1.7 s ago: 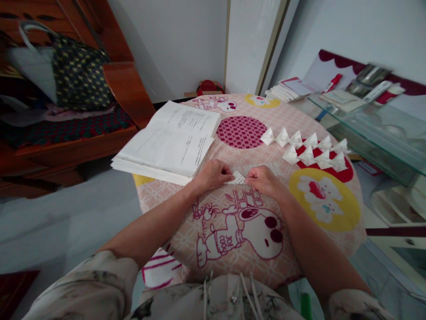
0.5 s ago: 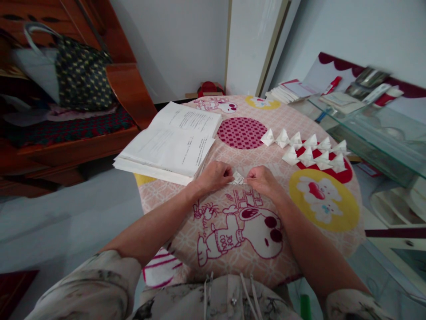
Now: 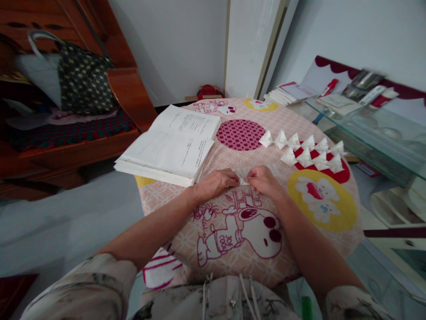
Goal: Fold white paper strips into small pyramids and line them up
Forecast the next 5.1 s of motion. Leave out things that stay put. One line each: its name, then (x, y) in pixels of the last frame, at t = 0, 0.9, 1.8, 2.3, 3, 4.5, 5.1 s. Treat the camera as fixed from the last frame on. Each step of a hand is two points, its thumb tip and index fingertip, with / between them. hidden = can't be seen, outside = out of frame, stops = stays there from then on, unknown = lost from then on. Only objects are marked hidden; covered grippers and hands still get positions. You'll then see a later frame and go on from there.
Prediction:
left hand: (235, 186)/(239, 190) (234, 185)/(240, 189) (235, 182)/(237, 183) (236, 177)/(235, 157) (240, 174)/(238, 176) (239, 178)/(236, 180) (241, 177)/(232, 183)
right hand: (247, 180)/(248, 183) (246, 184)/(247, 183) (241, 179)/(242, 180) (240, 176)/(243, 178) (237, 178)/(243, 183) (247, 175)/(254, 180) (245, 182)/(252, 187)

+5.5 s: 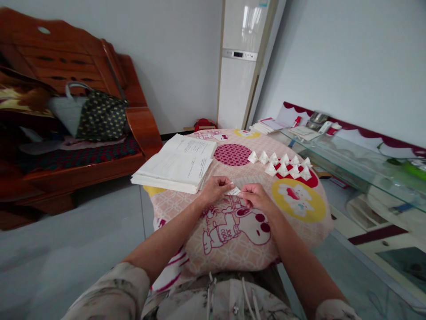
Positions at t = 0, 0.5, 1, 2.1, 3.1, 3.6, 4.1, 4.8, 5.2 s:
left hand: (235, 186)/(230, 190) (233, 184)/(228, 190) (234, 182)/(228, 187) (232, 181)/(233, 187) (236, 191)/(236, 189) (238, 193)/(238, 191) (238, 193)/(237, 192) (239, 195)/(240, 189) (239, 193)/(242, 189)
right hand: (239, 195)/(243, 199) (234, 195)/(238, 199) (236, 194)/(240, 199) (241, 189)/(241, 186) (244, 187)/(242, 183) (243, 187)/(242, 182) (243, 188)/(242, 183) (244, 187)/(245, 188) (243, 192)/(242, 180)

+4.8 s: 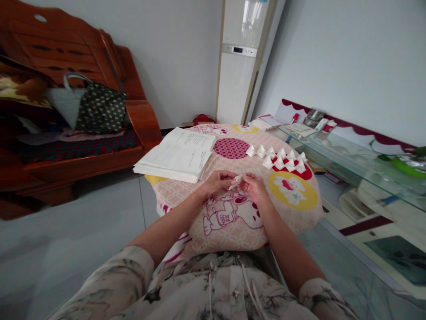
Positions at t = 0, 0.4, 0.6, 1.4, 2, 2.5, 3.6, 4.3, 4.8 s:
left hand: (237, 183)/(238, 179) (237, 181)/(240, 179) (232, 174)/(238, 176) (232, 177)/(237, 174) (236, 184)/(238, 173) (238, 184)/(238, 174) (235, 177)/(232, 182) (233, 177)/(231, 183) (232, 180)/(230, 185)
right hand: (242, 176)/(242, 177) (241, 181)/(240, 171) (238, 183)/(236, 170) (239, 184)/(236, 171) (241, 182)/(238, 170) (240, 183)/(235, 174) (234, 180)/(233, 182) (237, 177)/(238, 185) (234, 181)/(233, 187)

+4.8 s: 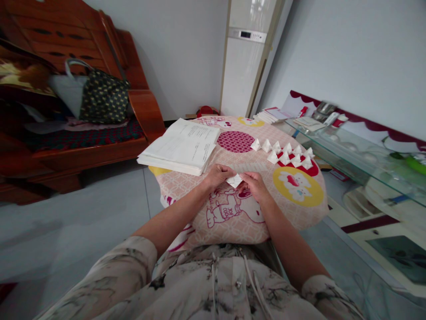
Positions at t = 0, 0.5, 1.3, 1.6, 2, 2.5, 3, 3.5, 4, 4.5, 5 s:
left hand: (236, 174)/(234, 179) (237, 173)/(232, 179) (240, 174)/(235, 182) (239, 174)/(235, 181) (243, 176)/(236, 182) (239, 169)/(232, 179) (239, 170)/(231, 177) (236, 164)/(233, 177) (240, 174)/(235, 179) (234, 182)/(239, 183) (237, 184)/(237, 185)
right hand: (238, 175)/(237, 180) (235, 178)/(236, 183) (237, 175)/(239, 181) (235, 178)/(238, 183) (236, 181)/(238, 187) (237, 180)/(240, 186) (235, 184)/(239, 189) (236, 181)/(238, 186) (239, 177)/(242, 183) (247, 184)/(240, 184) (242, 185)/(240, 189)

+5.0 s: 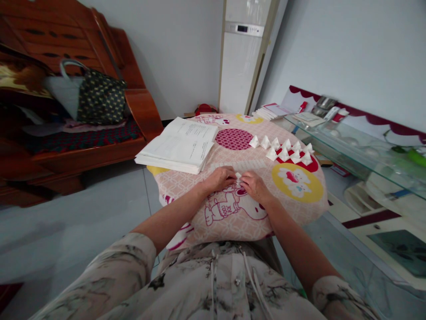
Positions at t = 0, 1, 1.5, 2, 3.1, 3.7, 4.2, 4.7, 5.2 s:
left hand: (236, 181)/(236, 183) (231, 175)/(230, 178) (230, 176)/(229, 178) (230, 176)/(229, 177) (231, 179)/(234, 180) (234, 177)/(234, 178) (234, 174)/(231, 176) (235, 174)/(230, 175) (235, 175)/(233, 176)
right hand: (240, 183)/(239, 186) (243, 178)/(246, 181) (243, 179)/(246, 180) (243, 179)/(245, 180) (244, 179)/(240, 176) (242, 179)/(245, 186) (242, 178)/(242, 181) stops

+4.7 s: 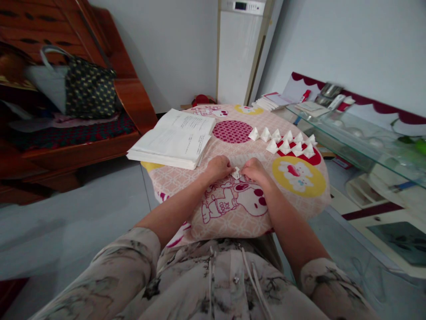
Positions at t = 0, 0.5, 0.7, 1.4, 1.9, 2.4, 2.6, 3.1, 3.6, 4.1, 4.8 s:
white folded paper piece: (236, 173) (237, 174) (237, 173) (238, 173) (237, 169) (236, 169) (236, 168) (236, 172) (235, 173) (242, 166) (242, 165)
left hand: (233, 169)/(228, 169) (234, 170)/(232, 170) (234, 170)/(232, 170) (237, 167)/(234, 169) (241, 163)/(233, 165) (238, 162)/(232, 165) (240, 161)/(233, 163) (241, 165)/(235, 166) (241, 165)/(234, 168) (241, 162)/(235, 167) (247, 165)/(239, 167)
right hand: (242, 173)/(243, 177) (242, 173)/(242, 176) (242, 173)/(242, 175) (242, 171)/(242, 172) (243, 162)/(246, 171) (239, 166)/(243, 173) (241, 164)/(243, 170) (237, 169)/(240, 172) (237, 168)/(240, 173) (244, 162)/(245, 165) (243, 162)/(245, 166)

